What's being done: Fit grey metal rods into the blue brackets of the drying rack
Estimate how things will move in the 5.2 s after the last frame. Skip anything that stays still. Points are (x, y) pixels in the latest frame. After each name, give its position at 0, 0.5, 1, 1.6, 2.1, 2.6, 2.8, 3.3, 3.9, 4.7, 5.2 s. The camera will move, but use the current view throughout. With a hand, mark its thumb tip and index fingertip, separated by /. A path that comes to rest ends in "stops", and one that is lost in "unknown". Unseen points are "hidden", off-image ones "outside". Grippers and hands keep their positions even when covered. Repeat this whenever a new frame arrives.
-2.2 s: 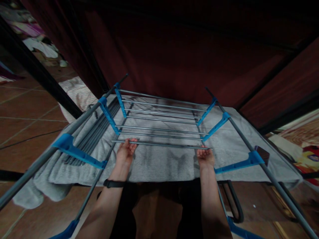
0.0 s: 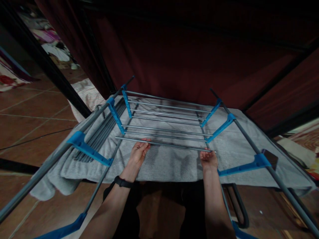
grey metal rod: (165, 144) (165, 143) (150, 129) (149, 121) (168, 127) (170, 138) (163, 143) (158, 147) (160, 149) (168, 154) (167, 155)
left hand: (149, 144)/(146, 141) (153, 142)/(153, 139) (160, 133)/(157, 123) (155, 126)/(147, 106) (165, 136)/(170, 121) (165, 144)/(174, 134) (161, 147)/(171, 139) (157, 151)/(166, 145) (144, 151)/(147, 148) (130, 152)/(126, 146) (129, 154)/(124, 148)
right hand: (210, 151)/(210, 151) (209, 153)/(210, 152) (194, 147)/(194, 147) (185, 149)/(186, 150) (189, 148)/(191, 147) (191, 147)/(193, 147) (192, 148)/(193, 146) (194, 147)/(197, 146) (199, 148)/(201, 150) (202, 157)/(204, 158) (203, 155)/(205, 158)

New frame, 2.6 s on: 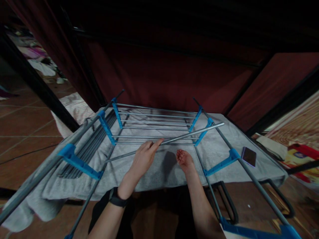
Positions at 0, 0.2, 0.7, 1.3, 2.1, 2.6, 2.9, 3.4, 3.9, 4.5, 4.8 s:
grey metal rod: (159, 144) (153, 150) (149, 154) (151, 156) (159, 160) stops
left hand: (154, 150)/(162, 139) (151, 153)/(160, 145) (148, 159)/(156, 152) (136, 160)/(138, 157) (121, 162)/(117, 157) (120, 165)/(115, 160) (117, 164)/(109, 160) (119, 163)/(115, 163) (120, 161)/(119, 162) (122, 163)/(121, 163) (124, 164)/(122, 163)
right hand: (180, 152)/(182, 151) (181, 152)/(182, 150) (183, 151)/(185, 149) (188, 152)/(189, 153) (192, 160)/(193, 161) (192, 158)/(194, 160) (192, 160)/(194, 160) (193, 160)/(194, 161) (192, 160)/(194, 161) (191, 162)/(192, 161) (190, 158)/(193, 159)

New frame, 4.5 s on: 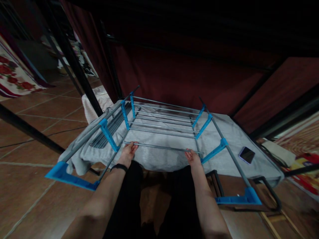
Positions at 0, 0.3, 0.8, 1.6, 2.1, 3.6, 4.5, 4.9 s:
left hand: (134, 143)/(132, 143) (135, 144)/(134, 143) (138, 144)/(137, 143) (136, 142)/(136, 143) (137, 142)/(137, 142) (138, 141)/(136, 143) (141, 143)/(138, 143) (141, 143)/(140, 143)

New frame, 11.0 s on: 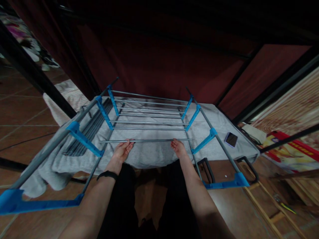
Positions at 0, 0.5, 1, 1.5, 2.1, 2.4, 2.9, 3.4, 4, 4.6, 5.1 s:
left hand: (130, 143)/(127, 142) (128, 142)/(127, 142) (123, 144)/(124, 143) (125, 144)/(124, 143) (124, 143)/(124, 143) (124, 144)/(123, 143) (122, 143)/(122, 142) (119, 143)/(121, 143) (122, 144)/(121, 144) (125, 143)/(122, 143) (125, 143)/(123, 142)
right hand: (173, 139)/(175, 140) (180, 139)/(181, 142) (184, 139)/(183, 145) (181, 144)/(182, 144) (181, 144)/(182, 144) (181, 144)/(182, 144) (180, 144)/(182, 144) (181, 139)/(183, 142) (179, 141)/(182, 141) (180, 140)/(182, 142) (179, 143)/(181, 143)

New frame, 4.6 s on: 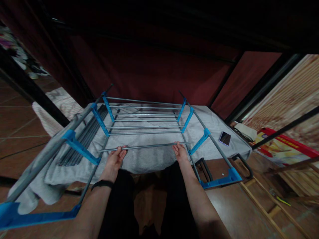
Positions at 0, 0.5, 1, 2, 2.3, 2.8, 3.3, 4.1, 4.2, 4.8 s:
right hand: (176, 142)/(178, 144) (176, 145)/(178, 145) (176, 145)/(179, 146) (174, 143)/(176, 144) (177, 142)/(178, 142) (181, 142)/(182, 142) (183, 142)/(185, 143) (178, 142)/(181, 142) (176, 143)/(179, 143) (173, 145)/(176, 146)

